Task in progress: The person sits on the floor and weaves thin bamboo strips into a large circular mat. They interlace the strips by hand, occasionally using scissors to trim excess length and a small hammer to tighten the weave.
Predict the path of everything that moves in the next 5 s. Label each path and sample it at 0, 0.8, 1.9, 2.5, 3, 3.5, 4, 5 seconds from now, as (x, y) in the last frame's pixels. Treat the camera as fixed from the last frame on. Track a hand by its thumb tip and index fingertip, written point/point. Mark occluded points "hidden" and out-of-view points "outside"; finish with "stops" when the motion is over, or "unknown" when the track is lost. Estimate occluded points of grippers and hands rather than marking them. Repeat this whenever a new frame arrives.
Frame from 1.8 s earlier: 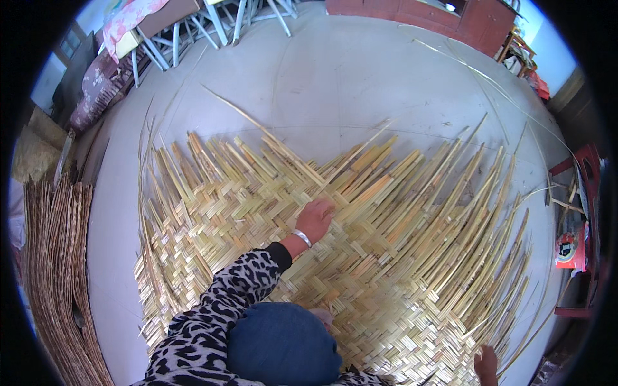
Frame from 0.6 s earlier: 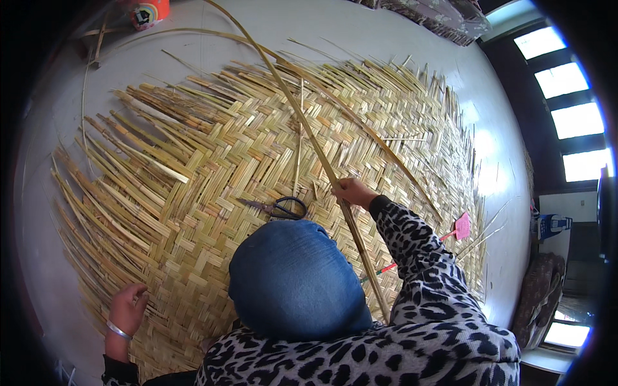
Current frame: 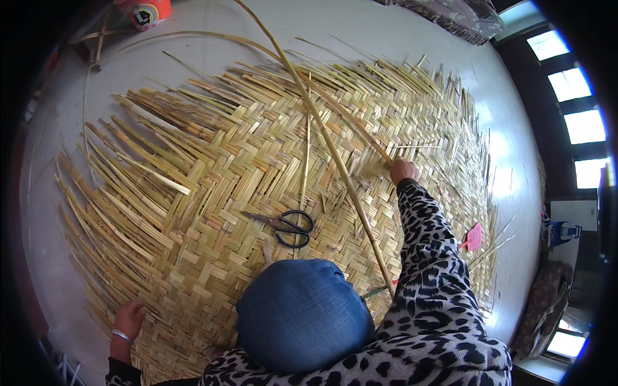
very long tan bamboo strip: (314, 87) (342, 60) (381, 131) (283, 92) (360, 64) (330, 40) (294, 17) (294, 17)
pale tapered bamboo strip: (65, 240) (65, 240) (65, 240) (65, 240) (65, 240) (65, 240) (66, 227) hidden
left hand: (143, 313)/(140, 306) (145, 305)/(143, 300) (148, 303)/(146, 297) (149, 287)/(149, 275) (159, 309)/(155, 301) (124, 270)/(123, 270) (112, 250)/(113, 252) unknown
right hand: (394, 166)/(397, 163) (398, 131)/(391, 152) (403, 94)/(394, 95) (361, 49)/(352, 52) (384, 28)/(384, 34) (419, 47)/(425, 50) (336, 221)/(334, 201) (284, 233)/(294, 217)

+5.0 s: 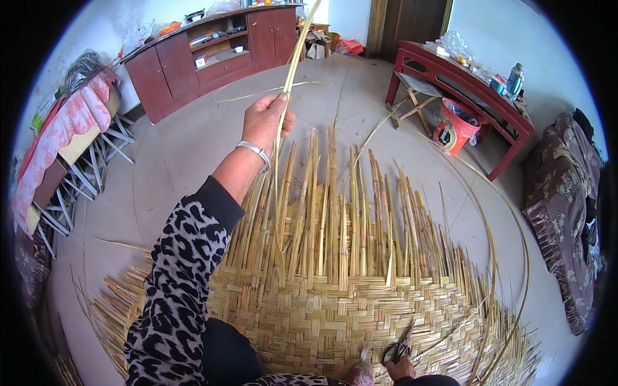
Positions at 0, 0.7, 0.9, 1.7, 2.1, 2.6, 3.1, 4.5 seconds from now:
pale tapered bamboo strip: (284, 106) (389, 173) (384, 171) (341, 199) (318, 237) (321, 251) (328, 248) (329, 256)
left hand: (285, 97)/(291, 102) (378, 184)/(375, 195) (366, 181)/(361, 187) (342, 201)/(339, 208) (315, 245)/(309, 255) (316, 261)/(310, 269) (309, 273)/(304, 279) (316, 285)/(312, 292)
right hand: (390, 364)/(402, 362) (431, 145)/(406, 148) (423, 141)/(400, 142) (311, 232)/(293, 242) (351, 205)/(335, 206) (331, 226)/(327, 226) (336, 225)/(333, 225) (322, 254)/(325, 257)

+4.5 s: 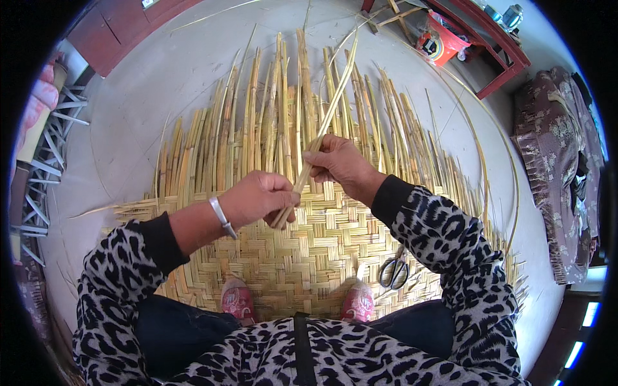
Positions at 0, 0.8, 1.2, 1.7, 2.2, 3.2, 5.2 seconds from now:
pale tapered bamboo strip: (315, 148) (306, 172) (290, 154) (285, 144) (264, 151) (270, 126) (374, 178)
left hand: (299, 194)/(294, 205) (269, 249)/(267, 256) (262, 227)/(260, 236) (260, 214)/(260, 221) (254, 188)/(256, 199) (222, 178)/(219, 186) (263, 179)/(259, 180)
right hand: (302, 156)/(306, 159) (308, 154)/(311, 158) (285, 158)/(288, 162) (273, 167)/(277, 171) (259, 166)/(263, 170) (310, 91)/(313, 92) (432, 239)/(430, 241)

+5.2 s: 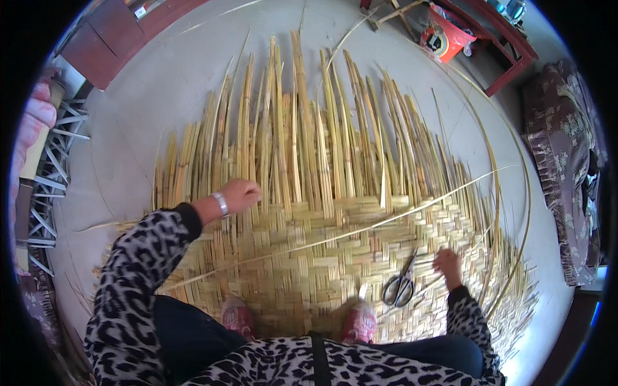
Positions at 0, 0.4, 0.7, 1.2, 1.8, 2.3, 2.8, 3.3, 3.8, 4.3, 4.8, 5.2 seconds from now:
wide bamboo strip with curved tip: (321, 135) (321, 135) (321, 135) (321, 135) (321, 135) (321, 135) (321, 135) (319, 121) (310, 109) (299, 77) (320, 120) (319, 114)
short yellow bamboo strip: (280, 125) (296, 120) (287, 118) (298, 122) (294, 116) (301, 93) (305, 86) (323, 74) stops
left hand: (259, 197)/(255, 197) (298, 153)/(289, 149) (291, 150)/(284, 153) (297, 149)/(290, 144) (301, 151)/(296, 150) (302, 124)/(299, 127) (302, 120)/(301, 123) (325, 136)/(312, 132) (317, 105)/(312, 107) (299, 54)/(301, 61) (321, 133)/(316, 136) (322, 124)/(318, 129)
right hand: (441, 252)/(438, 254) (403, 283)/(413, 277) (406, 285)/(413, 278) (407, 286)/(414, 279) (406, 290)/(413, 281) (404, 295)/(412, 283) (403, 295)/(412, 285) (403, 293)/(412, 284) (402, 292)/(411, 283) (403, 291)/(411, 282) (404, 293)/(411, 283) (401, 299)/(411, 291)

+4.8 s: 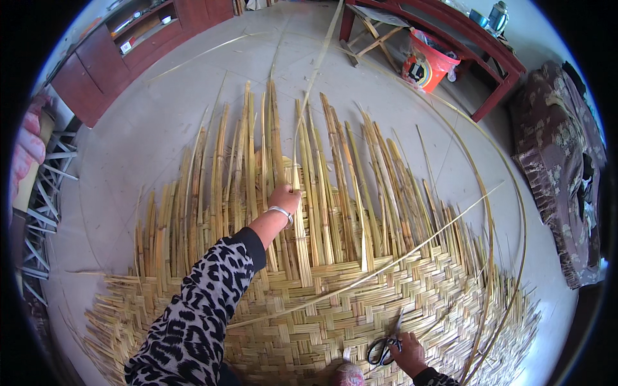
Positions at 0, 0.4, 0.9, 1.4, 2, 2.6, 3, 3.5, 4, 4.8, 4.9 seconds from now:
black-handled scissors: (387, 345) (387, 345) (385, 343) (386, 347) (386, 332) (375, 334) (364, 341) (372, 334) (379, 338) stops
wide bamboo strip with curved tip: (295, 179) (294, 172) (289, 154) (268, 138) (252, 107) (244, 168) (266, 174) hidden hidden hidden hidden
left hand: (299, 191)/(293, 194) (298, 182)/(295, 187) (298, 149)/(296, 155) (284, 123)/(284, 125) (272, 82)/(271, 86) (235, 78)/(238, 73) (212, 105)/(213, 97) (208, 217)/(210, 208) (182, 381)/(183, 382) (180, 370)/(183, 370) (158, 337)/(163, 334)
right hand: (392, 348)/(399, 337) (389, 354)/(400, 344) (381, 356)/(393, 351) (382, 356)/(384, 354) (377, 344)/(380, 339) (365, 341)/(379, 341) (362, 353)/(375, 346) (376, 350)/(385, 338) (411, 319)/(412, 304) (422, 307)/(427, 302) (439, 346)/(445, 343)

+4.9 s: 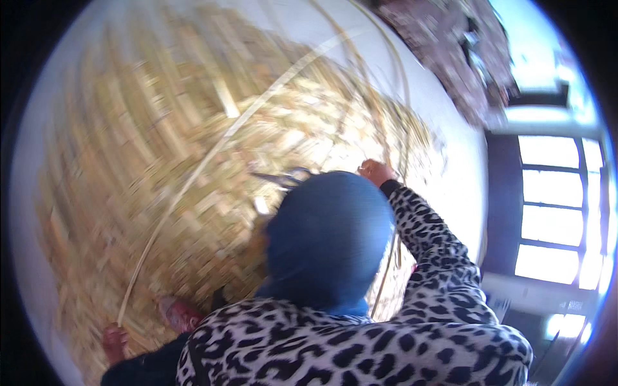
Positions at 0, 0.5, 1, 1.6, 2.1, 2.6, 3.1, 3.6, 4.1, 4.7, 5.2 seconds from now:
split greenish bamboo strip: hidden (381, 305) (372, 314) (379, 280) (371, 289) (386, 301) (438, 244) (380, 76) (222, 55) (61, 121) (61, 150)
left hand: (120, 324)/(123, 319) (144, 102)/(145, 95) (146, 154)/(148, 152) (127, 182)/(123, 184) (117, 175)/(117, 175) (123, 178)/(120, 178) (136, 184)/(135, 184) (348, 141)/(343, 143) (174, 42)/(184, 46) unknown
right hand: (360, 173)/(365, 169) (339, 315)/(345, 324) (342, 320)/(340, 326) (365, 281)/(363, 282) (386, 285)/(385, 292) (379, 305)/(382, 307) (480, 216)/(477, 218) (458, 70)/(449, 66) (289, 69)/(273, 76) (113, 106)/(122, 118) (63, 136)/(91, 177)

